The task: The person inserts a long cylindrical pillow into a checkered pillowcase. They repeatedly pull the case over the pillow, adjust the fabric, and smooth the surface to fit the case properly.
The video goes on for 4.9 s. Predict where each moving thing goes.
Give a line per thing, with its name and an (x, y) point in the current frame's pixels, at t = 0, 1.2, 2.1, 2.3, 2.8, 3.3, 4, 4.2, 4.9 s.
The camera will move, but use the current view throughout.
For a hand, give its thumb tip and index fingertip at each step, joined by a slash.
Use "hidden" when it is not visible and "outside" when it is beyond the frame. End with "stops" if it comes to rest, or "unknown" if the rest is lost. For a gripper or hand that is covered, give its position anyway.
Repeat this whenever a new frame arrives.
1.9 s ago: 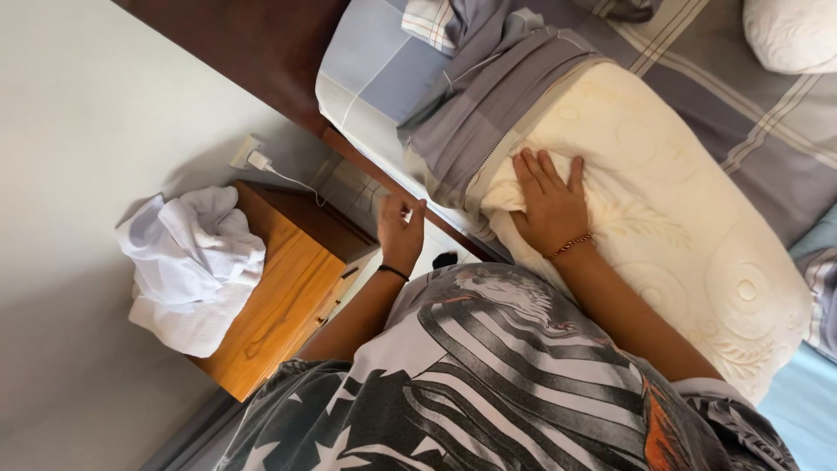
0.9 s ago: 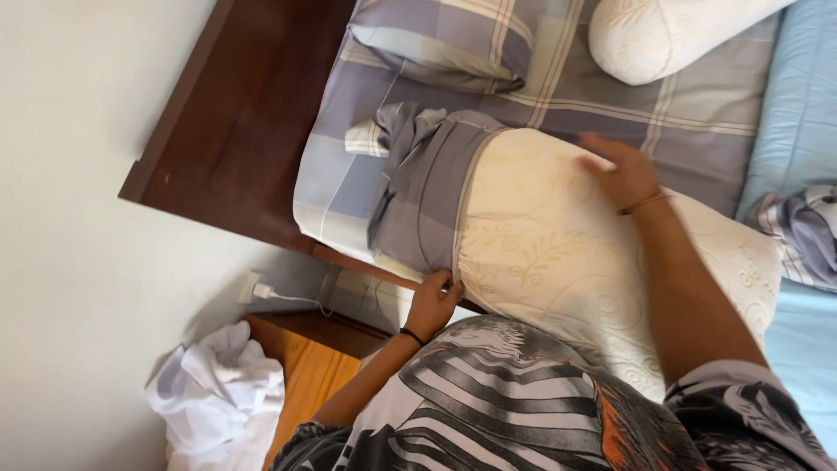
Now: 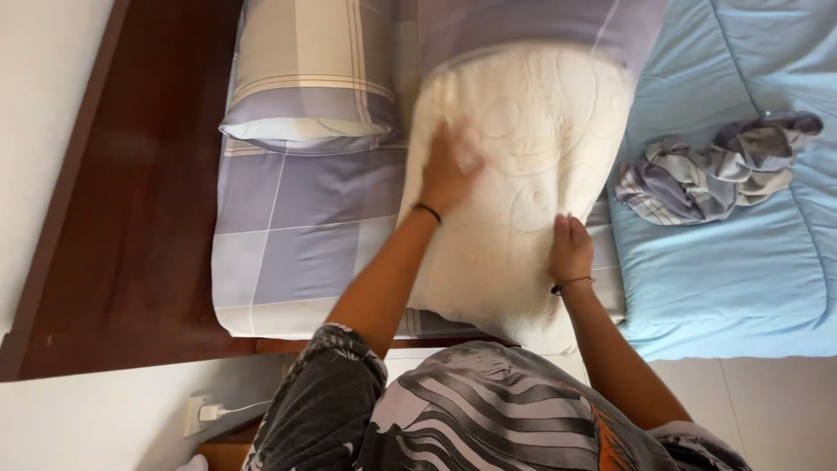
cream quilted pillow: (521, 150) (509, 160) (498, 163) (497, 167) (502, 172) (506, 171) (510, 162) (513, 158) (526, 162)
purple-grey checkered pillowcase: (539, 26) (527, 24) (525, 29) (535, 41) (538, 51) (536, 48) (543, 43) (545, 39) (548, 32)
left hand: (489, 158)/(468, 121) (468, 228)/(453, 201) (474, 222)/(459, 191) (474, 223)/(460, 192) (475, 222)/(460, 191) (473, 220)/(458, 190) (476, 220)/(460, 188) (478, 219)/(463, 186) (436, 171)/(436, 160)
right hand: (564, 219)/(565, 218) (615, 84)/(615, 86) (533, 85)/(539, 76) (536, 97)/(542, 101) (552, 143)/(557, 139) (616, 128)/(617, 129) (481, 106)/(481, 91) (466, 100)/(472, 101) (633, 128)/(632, 121)

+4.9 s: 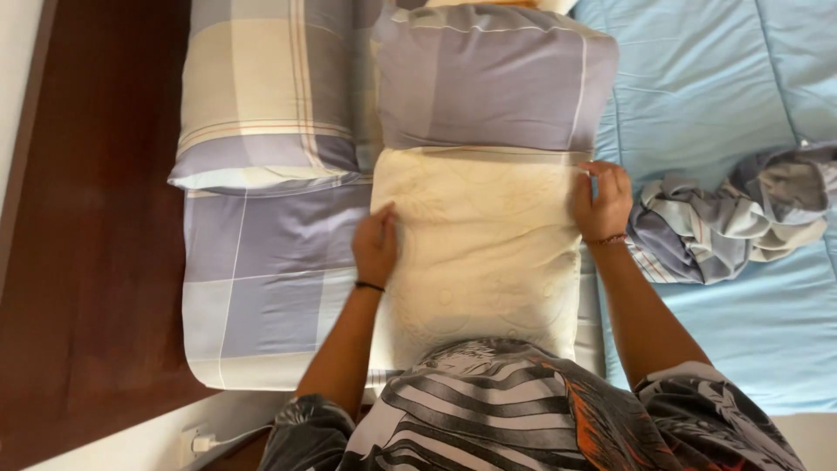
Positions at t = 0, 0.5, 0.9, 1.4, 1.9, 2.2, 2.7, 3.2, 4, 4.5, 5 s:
cream quilted pillow: (481, 209) (483, 213) (482, 216) (479, 210) (479, 207) (482, 208) (488, 214) (480, 230) (474, 202) (480, 204) (470, 196)
purple-grey checkered pillowcase: (494, 81) (485, 86) (494, 96) (479, 88) (481, 87) (486, 84) (489, 94) (481, 115) (468, 88) (468, 96) (466, 72)
left hand: (392, 219)/(392, 207) (393, 147)/(394, 143) (404, 166)/(402, 162) (391, 104)/(384, 77) (393, 97)/(394, 97) (389, 98)/(391, 101) (390, 114)/(391, 117) (380, 168)/(384, 168) (387, 152)/(383, 137) (392, 161)/(387, 138) (385, 203)/(368, 189)
right hand: (586, 174)/(584, 167) (579, 165)/(581, 163) (584, 192)/(586, 189) (553, 103)/(566, 76) (572, 93)/(572, 92) (563, 102)/(568, 98) (566, 111)/(565, 100) (564, 183)/(565, 183) (568, 116)/(569, 111) (557, 115)/(559, 112) (543, 205)/(543, 196)

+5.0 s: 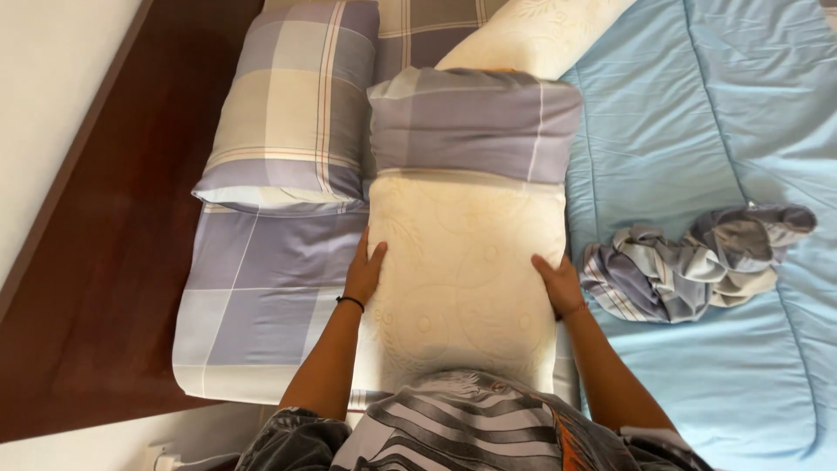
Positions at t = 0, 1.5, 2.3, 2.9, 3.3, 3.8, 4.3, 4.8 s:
cream quilted pillow: (467, 242) (471, 268) (496, 263) (481, 268) (488, 269) (474, 273) (471, 260) (478, 278)
purple-grey checkered pillowcase: (473, 127) (368, 156) (369, 174) (384, 163) (390, 169) (368, 182) (374, 160) (381, 173)
left hand: (384, 242)/(368, 226) (371, 164)/(369, 166) (420, 195)/(419, 199) (403, 204)/(395, 186) (411, 224)/(414, 219) (391, 229)/(390, 222) (389, 224)/(374, 208) (398, 245)/(395, 230)
right hand: (536, 257)/(537, 249) (410, 263)/(397, 215) (420, 162)/(413, 156) (469, 175)/(456, 176) (465, 173)/(458, 176) (421, 204)/(424, 204) (443, 192)/(442, 185) (459, 202)/(454, 201)

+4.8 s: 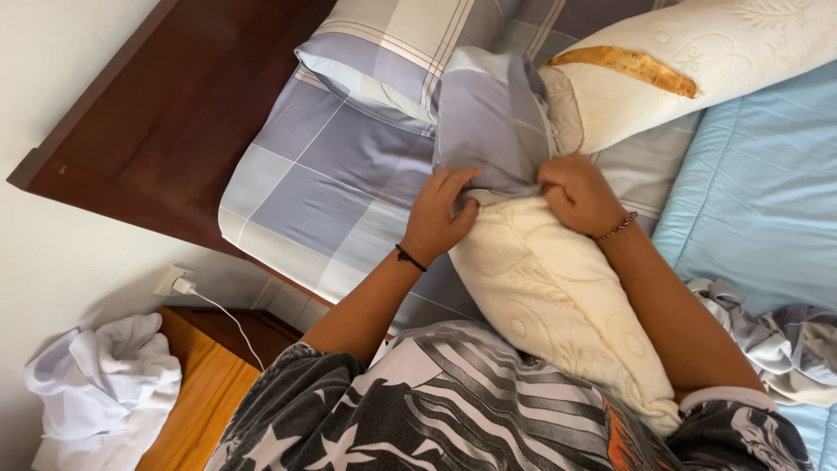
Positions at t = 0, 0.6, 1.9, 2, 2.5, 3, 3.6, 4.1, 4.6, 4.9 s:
cream quilted pillow: (536, 268) (537, 273) (563, 193) (549, 199) (547, 190) (549, 196) (574, 198) (569, 194) (559, 200) (555, 204)
purple-grey checkered pillowcase: (490, 124) (488, 132) (672, 92) (661, 87) (680, 78) (669, 99) (677, 97) (675, 91) (670, 98) (670, 114)
left hand: (475, 203)/(479, 187) (475, 228)/(474, 219) (549, 238)/(555, 184) (547, 237)/(551, 190) (538, 233)/(542, 186) (553, 167)/(566, 131) (562, 151)/(569, 148) (563, 44)/(589, 22) (572, 56)/(590, 35) (565, 58)/(566, 56)
right hand: (551, 187)/(546, 184) (535, 193)/(537, 190) (582, 233)/(579, 245) (620, 224)/(624, 234) (651, 172)/(651, 177) (612, 213)/(612, 218) (701, 132)/(715, 114) (705, 136)/(725, 116) (706, 159)/(705, 161) (670, 206)/(670, 207)

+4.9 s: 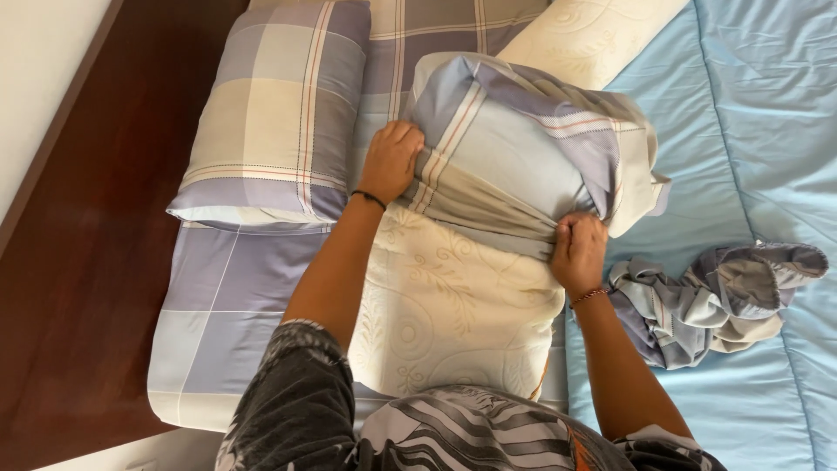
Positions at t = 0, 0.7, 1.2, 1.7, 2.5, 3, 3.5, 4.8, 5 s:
cream quilted pillow: (468, 262) (475, 256) (477, 253) (475, 257) (480, 255) (483, 250) (502, 227) (427, 278) (431, 265)
purple-grey checkered pillowcase: (523, 154) (505, 133) (502, 134) (505, 141) (517, 143) (515, 145) (510, 107) (353, 133) (359, 128)
left hand: (418, 141)/(418, 139) (401, 169)/(401, 167) (400, 161)/(400, 161) (396, 161)/(396, 163) (414, 179)/(417, 160) (411, 216)/(411, 211) (421, 230)/(412, 216) (352, 171)/(352, 170) (345, 169)/(347, 168)
right hand: (563, 226)/(563, 227) (608, 112)/(605, 97) (594, 166)/(595, 165) (579, 205)/(588, 185) (559, 229)/(567, 206) (551, 278)/(564, 263) (581, 229)/(576, 211) (470, 297)/(470, 244) (475, 272)/(474, 250)

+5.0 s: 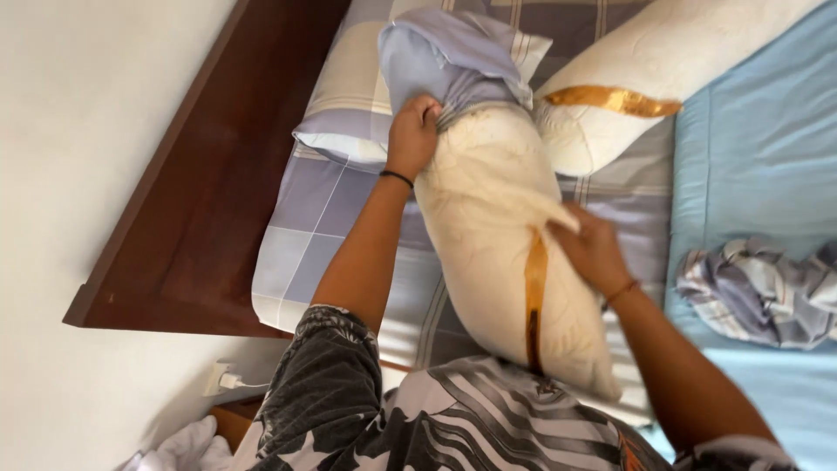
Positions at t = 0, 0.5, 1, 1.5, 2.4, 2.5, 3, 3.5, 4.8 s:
cream quilted pillow: (504, 216) (606, 314) (587, 293) (557, 265) (569, 252) (570, 258) (571, 256) (558, 267) (578, 268)
purple-grey checkered pillowcase: (455, 65) (497, 213) (475, 198) (454, 183) (473, 200) (475, 202) (477, 199) (472, 201) (475, 217)
left hand: (434, 107)/(435, 106) (476, 214)/(453, 162) (388, 185)/(363, 175) (482, 229)/(459, 207) (452, 218)/(450, 202) (450, 216)/(440, 193) (453, 217)/(449, 198) (454, 210)/(451, 195) (454, 236)/(438, 225)
right hand: (549, 229)/(552, 208) (634, 344)/(623, 319) (543, 204)/(541, 198) (506, 191)/(504, 188) (545, 156)/(537, 155) (533, 155)/(524, 152) (562, 169)/(558, 170) (526, 216)/(522, 210) (473, 192)/(462, 185)

